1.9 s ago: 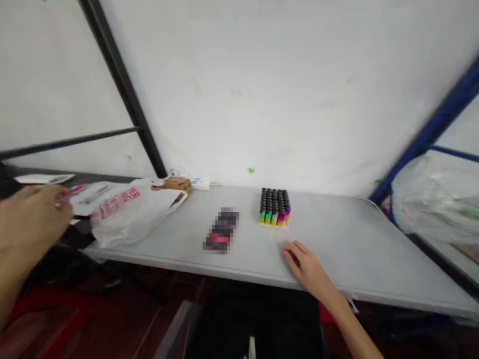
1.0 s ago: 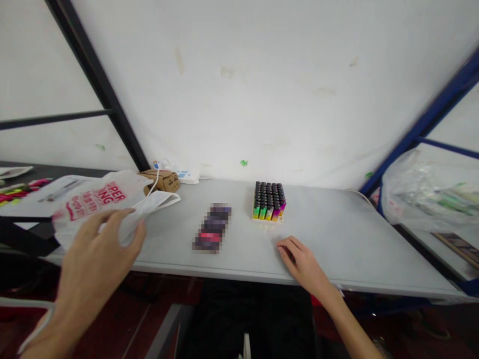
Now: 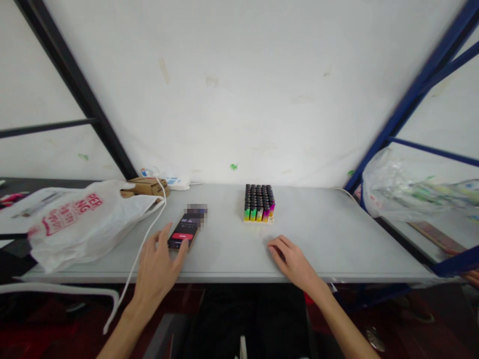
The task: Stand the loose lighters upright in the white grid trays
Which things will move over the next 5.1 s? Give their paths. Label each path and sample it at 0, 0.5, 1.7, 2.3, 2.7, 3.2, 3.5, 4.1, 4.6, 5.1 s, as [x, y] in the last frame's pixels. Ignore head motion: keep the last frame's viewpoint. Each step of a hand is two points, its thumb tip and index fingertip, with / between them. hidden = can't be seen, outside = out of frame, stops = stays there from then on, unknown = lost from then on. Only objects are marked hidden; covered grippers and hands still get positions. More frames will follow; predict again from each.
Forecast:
black smartphone: [188, 227] [188, 227] [183, 216] stops
white grid tray: [258, 219] [258, 219] [258, 219] [258, 219] [258, 219] [258, 219] [259, 220] [245, 216] stops
left hand: [183, 240]/[171, 224] [214, 232]/[218, 225] [188, 220]/[173, 207] [200, 219]/[183, 201] [189, 218]/[170, 204] [216, 208]/[201, 192] [264, 215]/[252, 185] [248, 212]/[245, 195] [248, 211]/[244, 194] [284, 224]/[285, 198]
right hand: [271, 248]/[266, 251] [274, 225]/[269, 224] [244, 190]/[248, 186] [244, 189]/[249, 186] [245, 188]/[249, 186] [242, 188]/[250, 186] [247, 186]/[253, 186] [268, 193]/[275, 189] [266, 192]/[276, 188] unknown

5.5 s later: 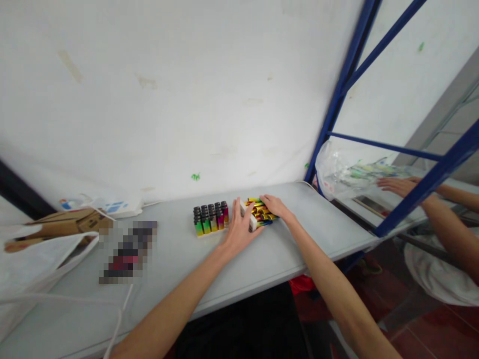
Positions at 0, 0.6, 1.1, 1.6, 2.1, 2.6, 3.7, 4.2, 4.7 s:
white grid tray: [249, 216] [247, 218] [247, 215] [247, 218] [247, 216] [246, 218] [245, 218] [201, 190] [185, 209]
left hand: [261, 227]/[255, 203] [259, 229]/[249, 200] [260, 230]/[242, 196] [260, 231]/[244, 197] [259, 232]/[245, 197] [259, 234]/[249, 204] [253, 236]/[252, 210] [219, 186]/[202, 181] [194, 206]/[189, 205]
right hand: [261, 197]/[260, 203] [269, 201]/[268, 203] [246, 208]/[239, 205] [263, 201]/[260, 206] [247, 214]/[244, 211] [253, 205]/[254, 210] [245, 224]/[243, 220] [246, 211]/[246, 212] [193, 230]/[193, 205]

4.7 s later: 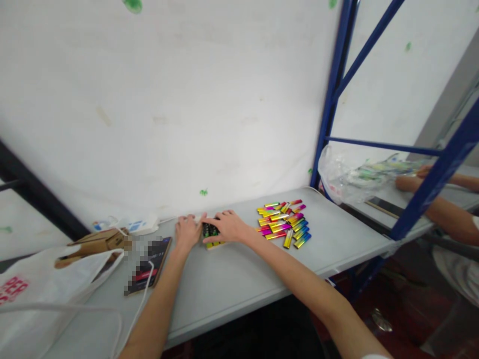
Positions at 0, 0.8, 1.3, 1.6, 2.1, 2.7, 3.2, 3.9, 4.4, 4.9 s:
white grid tray: [217, 242] [242, 230] [240, 225] [240, 225] [239, 228] [236, 230] [237, 230] [219, 232] [207, 250] [208, 244]
white grid tray: [196, 223] [201, 221] [201, 221] [201, 221] [201, 221] [201, 221] [201, 221] [201, 221] [201, 222] [216, 221]
left hand: [204, 219]/[200, 219] [252, 234]/[238, 211] [253, 234]/[240, 208] [253, 232]/[238, 209] [254, 237]/[239, 210] [252, 242]/[237, 212] [251, 242]/[237, 211] [233, 237]/[222, 218] [208, 264]/[202, 246] [208, 255]/[202, 251]
right hand: [203, 242]/[202, 219] [240, 208]/[244, 212] [240, 215]/[240, 216] [254, 213]/[254, 215] [258, 207]/[258, 212] [253, 216]/[254, 221] [242, 224]/[244, 226] [241, 225]/[241, 226] [206, 232]/[207, 219] [214, 228]/[219, 218]

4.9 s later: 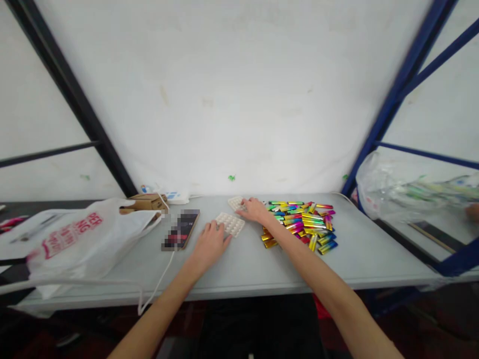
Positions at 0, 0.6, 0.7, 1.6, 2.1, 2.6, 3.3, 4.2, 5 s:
white grid tray: [230, 224] [233, 207] [234, 202] [232, 197] stops
white grid tray: [239, 205] [253, 197] [251, 205] [237, 232] [237, 232] [248, 223] [252, 223] stops
green and gold lighter: hidden hidden hidden [283, 204] [275, 190] [271, 198] [263, 200] [240, 208] [242, 207]
left hand: [229, 234]/[223, 229] [225, 212]/[228, 210] [225, 207]/[228, 204] [239, 217]/[236, 213] [226, 240]/[232, 226] [244, 231]/[244, 217] [242, 237]/[241, 215] [241, 232]/[240, 219] [245, 230]/[237, 220]
right hand: [237, 212]/[242, 204] [256, 207]/[255, 197] [260, 217]/[257, 206] [279, 204]/[275, 203] [273, 195]/[274, 192] [263, 196]/[268, 205] [255, 199]/[256, 206] [240, 216]/[241, 212] [265, 199]/[265, 188]

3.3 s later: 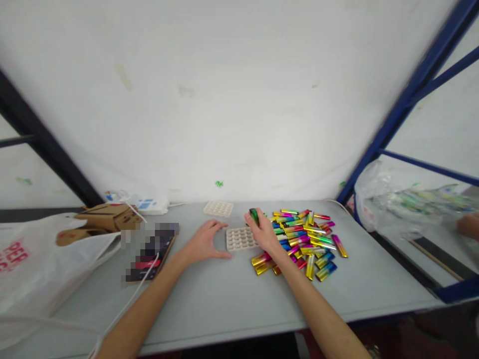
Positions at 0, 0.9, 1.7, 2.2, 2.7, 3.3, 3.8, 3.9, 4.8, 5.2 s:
green and gold lighter: [255, 218] [227, 224] stops
green and gold lighter: hidden [260, 217] [261, 209] [251, 215] [255, 216] [254, 218] [244, 220] [241, 225] [231, 229] [230, 226]
left hand: [230, 256]/[229, 228] [229, 250]/[228, 233] [233, 247]/[225, 234] [234, 248]/[226, 235] [235, 249]/[226, 236] [234, 248]/[227, 235] [234, 249]/[226, 236] [234, 249]/[226, 235] [234, 248]/[224, 237] [234, 249]/[223, 237]
right hand: [246, 214]/[247, 221] [228, 230]/[230, 224] [257, 210]/[257, 196] [245, 207]/[243, 210] [247, 210]/[253, 221] [245, 213]/[250, 222] [235, 217]/[242, 224] [233, 219]/[243, 227] [232, 218]/[240, 224] [246, 214]/[257, 213]

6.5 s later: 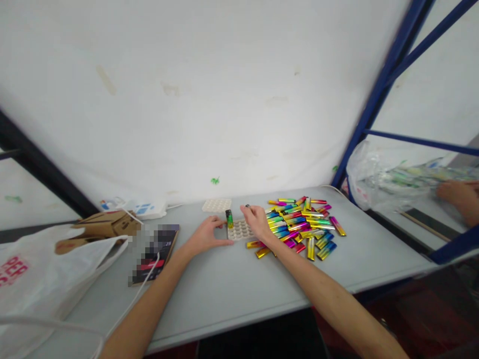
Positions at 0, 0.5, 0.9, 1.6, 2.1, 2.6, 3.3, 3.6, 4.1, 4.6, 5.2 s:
gold metallic lighter: [249, 209] [245, 207] [236, 223] [230, 224] stops
gold metallic lighter: hidden hidden hidden hidden [265, 208] [260, 208] [250, 208] [238, 225] [231, 227] stops
pink and gold lighter: hidden hidden hidden hidden hidden hidden [275, 202] [275, 202] [275, 202] [275, 201] [262, 201]
right hand: [241, 205]/[250, 218] [237, 207]/[240, 213] [231, 218]/[239, 225] [240, 212]/[246, 215] [263, 207]/[260, 208] unknown

